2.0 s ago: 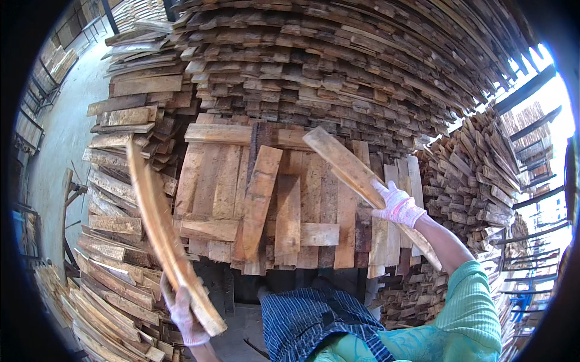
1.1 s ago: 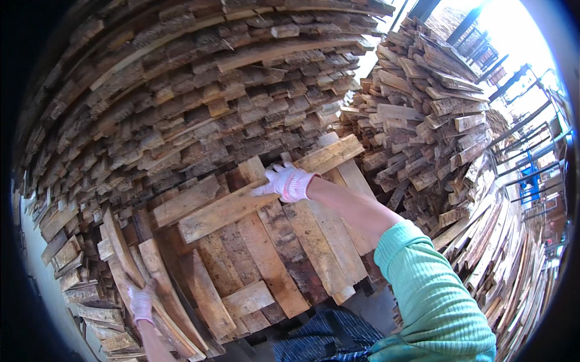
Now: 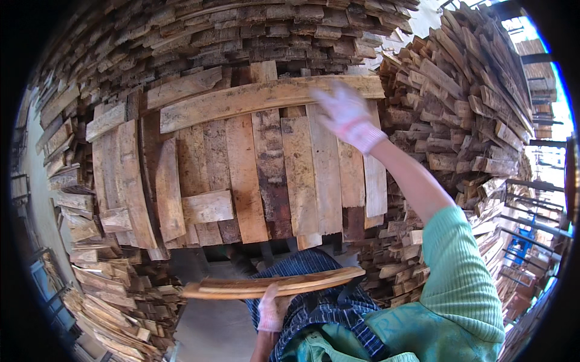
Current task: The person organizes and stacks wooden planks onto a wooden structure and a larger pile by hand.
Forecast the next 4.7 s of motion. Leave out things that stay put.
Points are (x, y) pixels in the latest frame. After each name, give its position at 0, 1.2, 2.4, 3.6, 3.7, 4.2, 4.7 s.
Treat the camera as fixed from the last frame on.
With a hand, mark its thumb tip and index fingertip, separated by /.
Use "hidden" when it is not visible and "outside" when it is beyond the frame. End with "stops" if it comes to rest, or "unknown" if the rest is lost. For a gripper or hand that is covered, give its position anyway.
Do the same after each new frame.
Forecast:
pair of orange-brown planks: (272, 286) (286, 261) (295, 216) hidden hidden hidden hidden
bundle of pale planks: hidden hidden (99, 323) (107, 349) (108, 348) (114, 339) (118, 340)
pale knotty plank: hidden hidden hidden (122, 345) (121, 341) (125, 325) (129, 324)
left hand: (274, 286)/(280, 279) (302, 265)/(311, 246) (233, 234)/(240, 230) (123, 341)/(131, 353) (121, 337)/(130, 349) (132, 337)/(145, 343) (150, 349)/(147, 332)
right hand: (322, 114)/(313, 90) (327, 286)/(300, 248) (319, 227)/(301, 213) (130, 340)/(129, 316) (132, 336)/(130, 315) (128, 328)/(130, 307) (120, 325)/(129, 315)

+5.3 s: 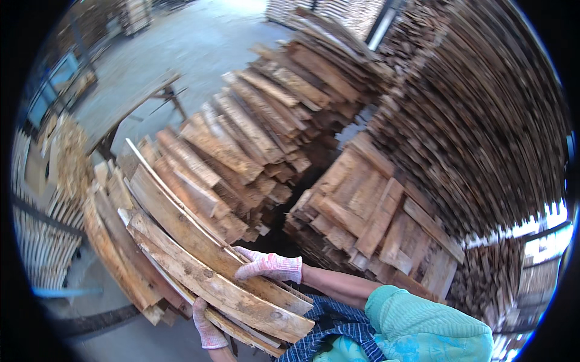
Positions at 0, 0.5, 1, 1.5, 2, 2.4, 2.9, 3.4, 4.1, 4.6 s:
short tapered plank: (393, 240) (393, 240) (393, 240) (393, 240) (404, 243) (433, 256) hidden hidden hidden hidden
short pale plank: (337, 214) (337, 214) (337, 214) (328, 216) (321, 215) (320, 203) stops
bundle of pale planks: (213, 267) (419, 246) (433, 266) (445, 257) (445, 257) (445, 257) (445, 257) (445, 257) (444, 263) hidden
pale knotty plank: (217, 285) (403, 255) (436, 271) (436, 271) (436, 271) (432, 257) (425, 235) (379, 214) stops
long grey-ended plank: hidden (441, 222) (448, 253) (457, 251) (457, 251) (457, 251) (457, 251) (457, 251) (457, 251) (453, 255)
left hand: (200, 301)/(206, 289) (396, 256)/(378, 242) (415, 272)/(412, 260) (310, 221)/(326, 201) (298, 218)/(315, 198) (363, 223)/(359, 194) (373, 218)/(367, 185) (370, 200)/(361, 182) (428, 272)/(419, 246) (428, 251)/(420, 234)
right hand: (237, 275)/(231, 251) (423, 279)/(421, 260) (434, 290)/(446, 281) (391, 258)/(399, 247) (390, 254)/(408, 243) (422, 281)/(440, 270) (416, 246)/(433, 235) (369, 207)/(386, 205) (456, 268)/(465, 261) (441, 263)/(454, 248)

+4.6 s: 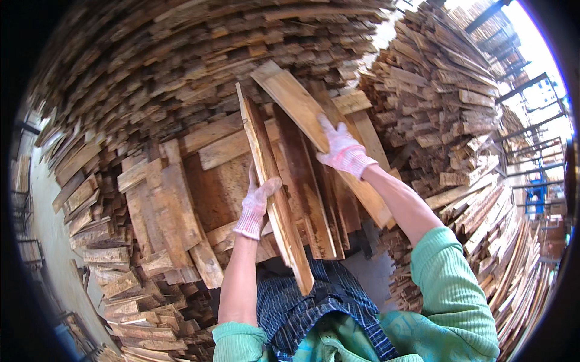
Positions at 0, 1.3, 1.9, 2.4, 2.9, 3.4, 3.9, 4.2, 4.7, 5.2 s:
whitish mottled plank: (272, 190) (170, 220) (148, 218) (144, 223) stops
long grey-ended plank: (322, 140) (252, 185) (252, 185) (252, 185) (247, 195) (124, 238) (134, 226) (143, 212) (139, 220) (131, 219)
dark reddish planks: (306, 186) (306, 186) (306, 186) (297, 173) (299, 178) (230, 192) (227, 191) (204, 200) (208, 200) (201, 196)
left hand: (275, 181)/(255, 163) (194, 245)/(172, 224) (166, 244)/(147, 226) (249, 201)/(229, 185) (213, 196)/(247, 188) (133, 239)/(117, 231) (150, 235)/(140, 218) (148, 212)/(140, 199) (145, 233)/(147, 228) (144, 243)/(143, 236)
right hand: (322, 157)/(323, 117) (282, 183)/(300, 135) (259, 185)/(276, 144) (301, 158)/(322, 134) (301, 181)/(319, 146) (238, 194)/(255, 173) (234, 187)/(243, 164) (211, 195)/(218, 167) (207, 191)/(219, 155) (204, 199)/(212, 161)

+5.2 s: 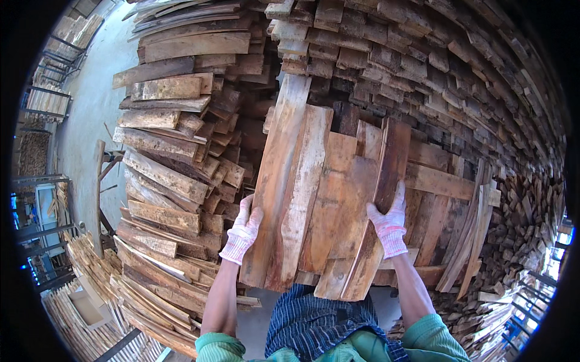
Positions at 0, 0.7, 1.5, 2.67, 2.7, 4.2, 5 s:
dark reddish planks: (379, 208) (416, 228) (456, 239) (398, 221) stops
reddish white-speckled plank: hidden hidden hidden hidden hidden (169, 284) (160, 275)
left hand: (260, 209)/(255, 195) (292, 211)/(282, 187) (362, 224)/(364, 201) (365, 224)/(362, 201) (374, 225)/(373, 203) (186, 324)/(172, 335) (214, 332)/(187, 334)
right hand: (368, 206)/(405, 180) (398, 219)/(427, 193) (449, 250)/(467, 224) (461, 221)/(480, 214) (460, 224)/(479, 218) (244, 302)/(233, 290) (205, 290)/(188, 265)

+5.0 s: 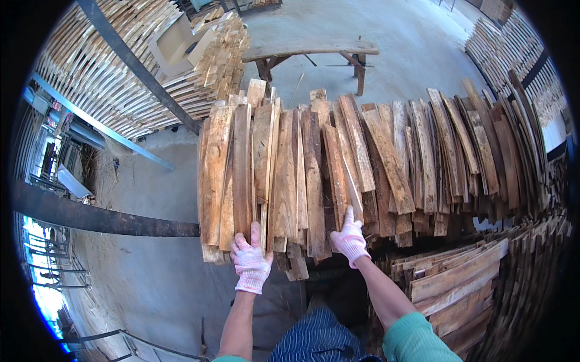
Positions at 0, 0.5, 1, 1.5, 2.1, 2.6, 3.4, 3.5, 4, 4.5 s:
bundle of brown planks: (254, 176) (249, 182) (269, 184) (283, 190) (320, 184) (319, 223) (388, 263) (421, 278) outside outside
reddish white-speckled plank: (337, 176) (265, 158) (284, 163) (289, 161) (334, 152) (344, 215) (403, 258) (439, 283) outside outside
left hand: (270, 256)/(252, 223) (266, 265)/(239, 248) (292, 258)/(258, 239) (312, 256)/(280, 237) (326, 212)/(321, 207) (311, 261)/(304, 255) (349, 276)/(351, 260) (383, 292)/(378, 268) outside outside
right hand: (334, 235)/(354, 207) (253, 193)/(282, 182) (272, 176)/(300, 175) (280, 178)/(305, 171) (331, 173)/(348, 161) (337, 241)/(338, 240) (379, 305)/(397, 271) (408, 328)/(422, 295) outside outside

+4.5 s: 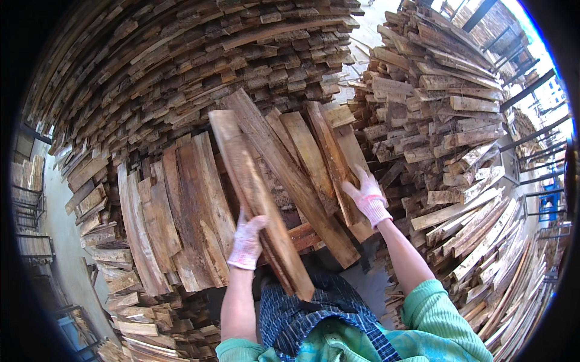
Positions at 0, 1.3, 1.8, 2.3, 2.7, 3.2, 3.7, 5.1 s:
reddish white-speckled plank: (333, 163) (310, 158) (306, 156) (325, 156) (321, 158) (258, 192) stops
long brown plank: (260, 204) (245, 207) stops
long greyish plank: (292, 176) (292, 176) (285, 190) (196, 232) (199, 229) (200, 230) (198, 232) (227, 284)
narrow brown plank: (313, 163) (313, 163) (313, 163) (313, 163) (313, 163) (313, 163) (314, 159) (271, 177)
left hand: (266, 217)/(254, 196) (250, 194)/(235, 170) (286, 181)/(269, 175) (192, 231)/(173, 221) (213, 224)/(186, 219) (211, 223)/(188, 220) (209, 224)/(186, 221) (223, 279)/(230, 271)
right hand: (344, 186)/(358, 164) (317, 181)/(329, 147) (313, 186)/(321, 154) (324, 185)/(338, 149) (328, 192)/(334, 157) (260, 222)/(273, 193) (341, 192)/(348, 162) (311, 181)/(307, 165)

